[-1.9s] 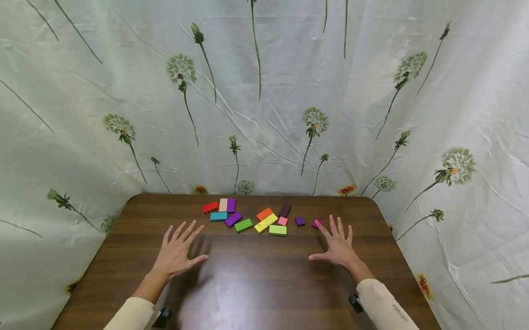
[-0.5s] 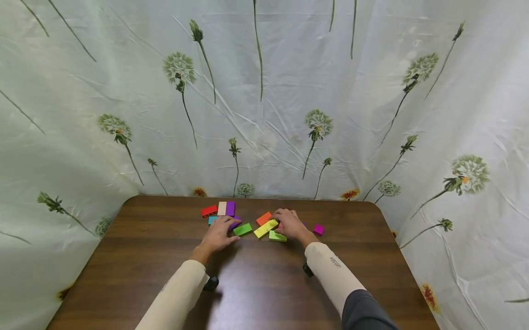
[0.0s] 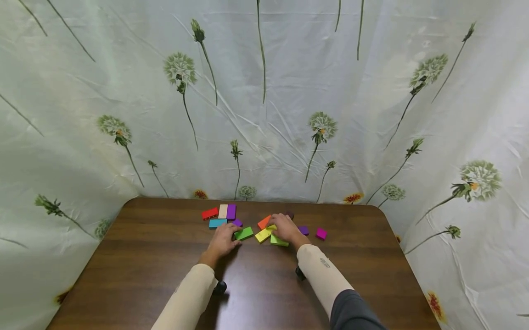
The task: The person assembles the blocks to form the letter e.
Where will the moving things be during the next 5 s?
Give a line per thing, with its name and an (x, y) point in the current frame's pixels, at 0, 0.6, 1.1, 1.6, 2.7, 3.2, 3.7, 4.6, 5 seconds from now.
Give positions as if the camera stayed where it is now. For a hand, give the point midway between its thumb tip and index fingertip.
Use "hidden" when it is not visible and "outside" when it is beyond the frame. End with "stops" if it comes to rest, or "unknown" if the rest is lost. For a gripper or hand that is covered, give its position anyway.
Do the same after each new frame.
long yellow block: (266, 233) (266, 233) (266, 232) (262, 239) (264, 258) stops
green block: (243, 234) (244, 233) (243, 233) (244, 233) (245, 234) (244, 234) (245, 234) (238, 248) (237, 256)
left hand: (239, 238) (239, 237) (240, 237) (239, 237) (240, 237) (239, 237) (240, 236) (232, 250) (231, 258)
right hand: (267, 232) (267, 233) (266, 232) (262, 241) (263, 261) stops

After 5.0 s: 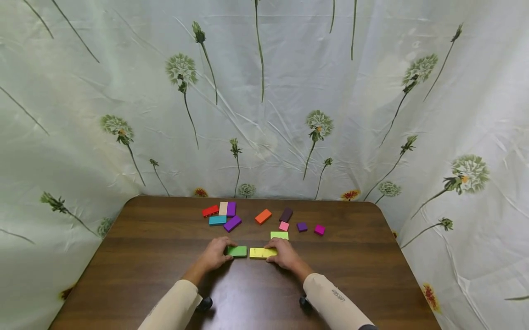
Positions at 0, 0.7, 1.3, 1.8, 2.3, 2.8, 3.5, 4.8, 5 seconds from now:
right hand: (263, 256) (262, 256) (262, 256) (262, 256) (262, 256) (262, 257) (262, 257) (274, 240) (272, 240)

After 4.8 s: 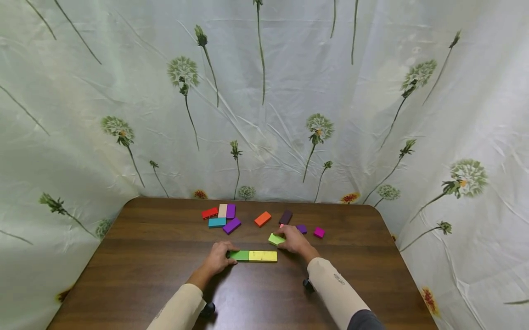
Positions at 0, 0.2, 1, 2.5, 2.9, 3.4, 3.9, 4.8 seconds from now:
orange block: (263, 219) (263, 219) (263, 219) (263, 219) (263, 219) (262, 221) (258, 225) (259, 231)
right hand: (273, 242) (271, 242) (269, 241) (270, 238) (265, 225) (261, 221) (257, 228) (258, 233)

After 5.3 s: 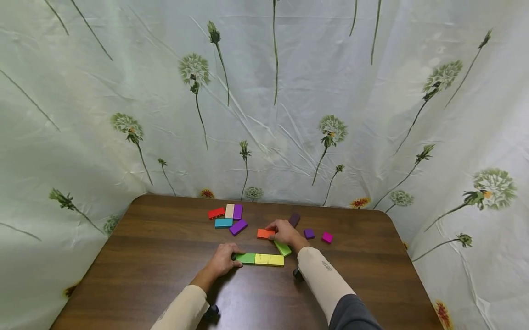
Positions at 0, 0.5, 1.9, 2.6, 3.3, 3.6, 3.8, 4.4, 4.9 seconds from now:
dark brown block: (294, 220) (294, 220) (294, 219) (291, 217) (280, 216) (266, 218) (256, 220) (245, 232) (246, 235)
right hand: (264, 236) (265, 236) (287, 219) (286, 220) (277, 218) (262, 221) (253, 224) (242, 233) (244, 236)

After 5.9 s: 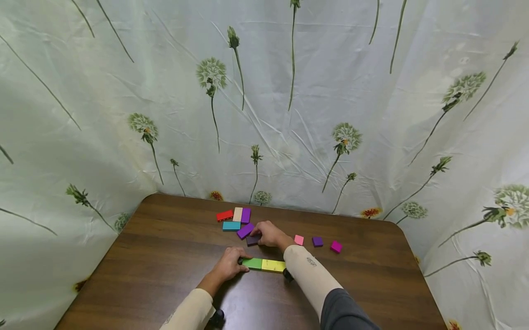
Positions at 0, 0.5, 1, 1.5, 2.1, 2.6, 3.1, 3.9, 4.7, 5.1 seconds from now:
left hand: (248, 266) (248, 266) (249, 266) (248, 266) (249, 266) (248, 265) (249, 265) (244, 237) (237, 234) (233, 238)
right hand: (252, 241) (258, 237) (272, 257) (272, 269) stops

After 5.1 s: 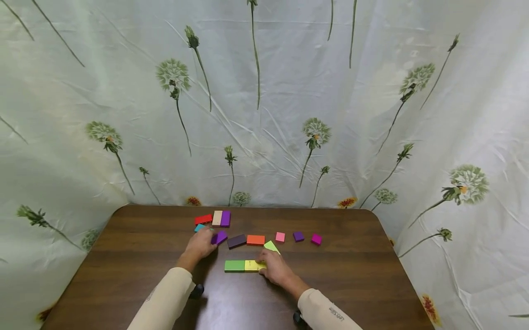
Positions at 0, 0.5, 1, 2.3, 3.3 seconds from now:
purple rectangular block: (218, 238) (216, 251) stops
left hand: (212, 243) (212, 254) (213, 253) (215, 252) (201, 236)

